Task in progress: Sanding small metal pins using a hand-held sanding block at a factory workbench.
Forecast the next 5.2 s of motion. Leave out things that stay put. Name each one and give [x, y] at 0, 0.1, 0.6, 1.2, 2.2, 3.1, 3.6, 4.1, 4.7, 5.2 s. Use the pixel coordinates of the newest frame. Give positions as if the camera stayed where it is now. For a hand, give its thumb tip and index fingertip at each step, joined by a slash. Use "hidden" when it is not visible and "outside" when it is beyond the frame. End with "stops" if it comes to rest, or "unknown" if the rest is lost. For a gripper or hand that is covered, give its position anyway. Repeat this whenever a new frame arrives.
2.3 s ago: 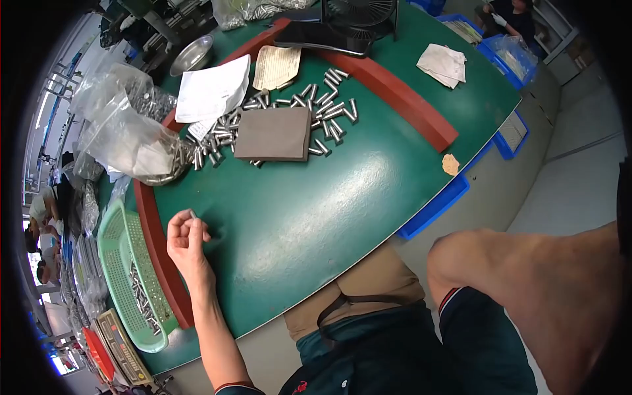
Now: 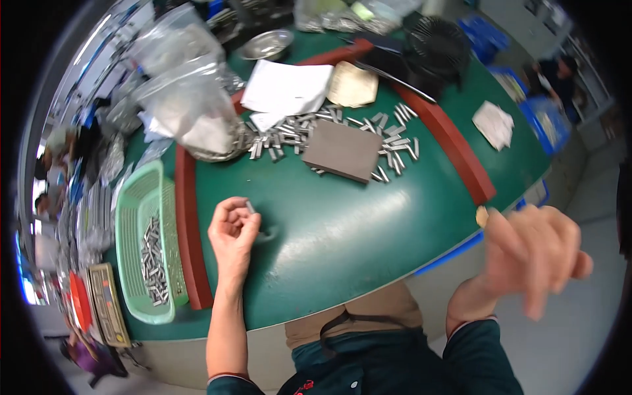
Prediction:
grey-brown sanding block: [342, 151] [342, 151] [328, 151] [331, 152] [324, 145] [326, 145] [325, 144] [327, 143] [326, 143] [278, 189]
small metal pin: [250, 207] [255, 210] [252, 184] [249, 184] [251, 187] [248, 203] [254, 200] [258, 198] [258, 197] hidden
left hand: [255, 216]/[245, 201] [262, 216]/[249, 202] [257, 198]/[242, 176] [250, 198]/[245, 177] [236, 193]/[249, 188] [235, 194]/[252, 191] [245, 195]/[259, 186] [250, 201]/[257, 186] [249, 200]/[255, 189] [272, 205]/[271, 194]

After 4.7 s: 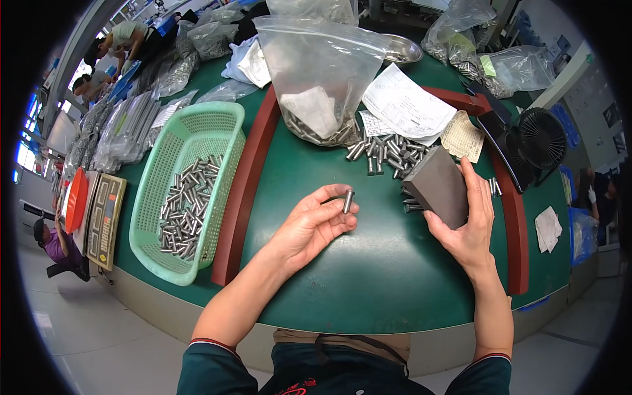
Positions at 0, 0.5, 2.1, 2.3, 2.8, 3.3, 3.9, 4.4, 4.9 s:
grey-brown sanding block: [437, 187] [381, 210] hidden hidden [416, 197] [399, 204] [389, 210] [385, 216] [361, 243]
small metal pin: [348, 201] hidden [353, 209] [353, 211] [360, 211] [364, 222] hidden hidden hidden
left hand: [338, 201]/[346, 190] [361, 219]/[360, 204] [355, 217]/[357, 204] [353, 218]/[352, 209] [352, 215]/[356, 203] [356, 221]/[360, 210] [357, 219]/[362, 204] [356, 220]/[363, 209] [359, 226]/[367, 214]
right hand: [432, 213]/[461, 156] [383, 239]/[393, 185] unknown

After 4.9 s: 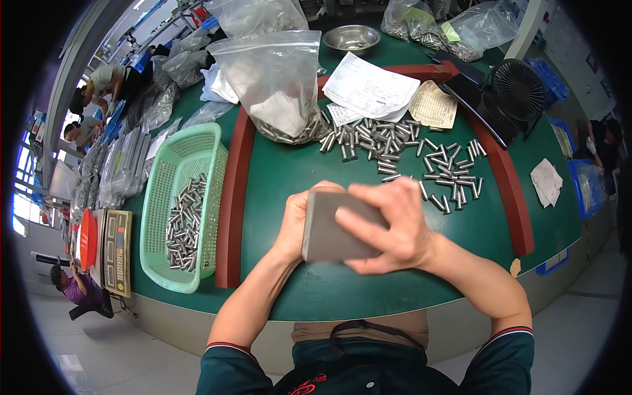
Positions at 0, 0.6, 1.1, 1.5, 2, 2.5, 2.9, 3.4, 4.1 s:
grey-brown sanding block: [341, 225] [371, 172] [365, 185] [355, 194] [341, 230] [400, 145] [337, 232] [364, 188] [388, 156]
small metal pin: hidden [345, 202] hidden hidden hidden [355, 211] hidden hidden [351, 208]
left hand: [340, 211]/[347, 198] [339, 205]/[348, 201] [336, 212]/[345, 202] [337, 214]/[347, 211] [344, 212]/[351, 199] [347, 211]/[357, 209] [329, 201]/[345, 196] [346, 210]/[348, 201] [343, 210]/[351, 209]
right hand: [351, 257]/[336, 213] [369, 206]/[372, 153] [364, 220]/[367, 169] [358, 228]/[353, 177] [351, 261]/[335, 215] [390, 177]/[404, 122] [351, 252]/[338, 205] [365, 223]/[367, 172] [382, 189]/[391, 137]

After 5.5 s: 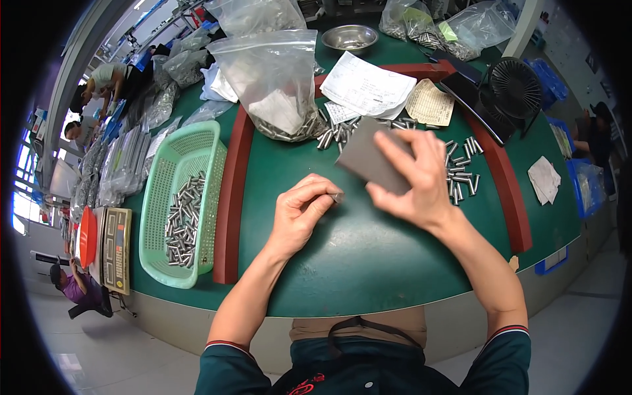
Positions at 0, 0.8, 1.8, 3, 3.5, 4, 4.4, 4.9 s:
grey-brown sanding block: [375, 156] [347, 202] [393, 148] [370, 173] [377, 158] [418, 141] [498, 94] [504, 102]
small metal pin: [337, 197] hidden [340, 198] [331, 201] [329, 195] [259, 232] hidden hidden
left hand: [330, 201]/[337, 195] [329, 198]/[337, 194] [334, 201]/[338, 199] [328, 204]/[330, 202] [328, 199]/[333, 195] [249, 235]/[254, 225] [142, 227]/[129, 212] [378, 198]/[388, 181]
right hand: [376, 186]/[375, 132] [353, 234]/[344, 184] [389, 179]/[397, 125] [371, 205]/[370, 151] [371, 188]/[376, 133] [403, 171]/[424, 120] [489, 99]/[505, 83] [502, 102]/[514, 87]

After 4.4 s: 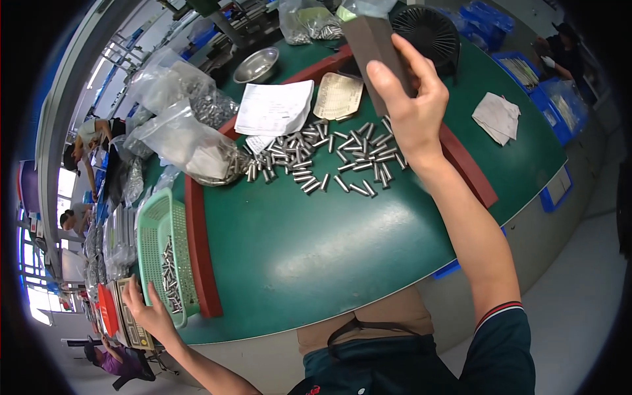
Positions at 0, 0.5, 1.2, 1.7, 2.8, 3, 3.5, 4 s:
grey-brown sanding block: [377, 57] [393, 61] [378, 71] [343, 104] [310, 171] [312, 167] [315, 161] [315, 161]
small metal pin: [358, 190] [358, 190] [339, 198] [250, 217] [260, 217] [259, 216] [261, 214] [266, 216]
left hand: [141, 285]/[129, 276] [304, 210]/[302, 193] [330, 204]/[328, 192] [246, 221]/[255, 210] [268, 229]/[269, 208] [270, 229]/[267, 206] [269, 227]/[268, 207] [270, 228]/[272, 208]
right hand: [361, 69]/[387, 40] [383, 63]/[403, 38] [365, 80]/[385, 50] [335, 125]/[348, 82] [324, 198]/[297, 153] [324, 195]/[299, 149] [328, 189]/[306, 141] [326, 190]/[303, 143]

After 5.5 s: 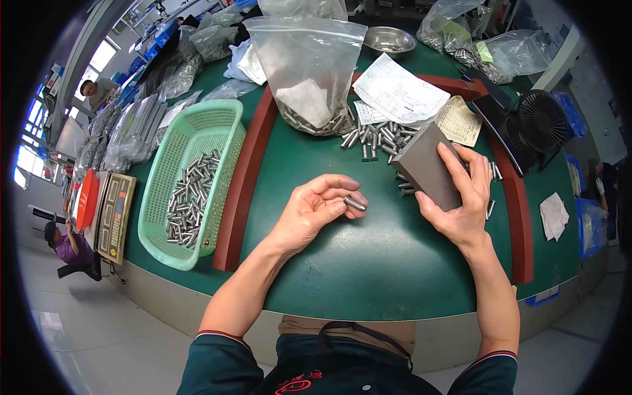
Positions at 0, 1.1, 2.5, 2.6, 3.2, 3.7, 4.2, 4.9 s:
grey-brown sanding block: [432, 167] [533, 138] [483, 146] [479, 145] [476, 147] stops
small metal pin: hidden hidden [359, 200] [357, 201] [355, 203] [353, 200] [350, 202] [359, 217]
left hand: [343, 203]/[355, 185] [428, 235]/[425, 226] [354, 216]/[356, 185] [352, 217]/[354, 185] [350, 213]/[358, 187] [348, 210]/[358, 186] [348, 207]/[361, 187] [358, 221]/[362, 179]
right hand: [421, 196]/[436, 147] [512, 140]/[546, 127] [463, 161]/[494, 126] [461, 163]/[490, 128] [462, 164]/[488, 129] [462, 165]/[487, 128] [456, 166]/[483, 129] [456, 166]/[483, 129]

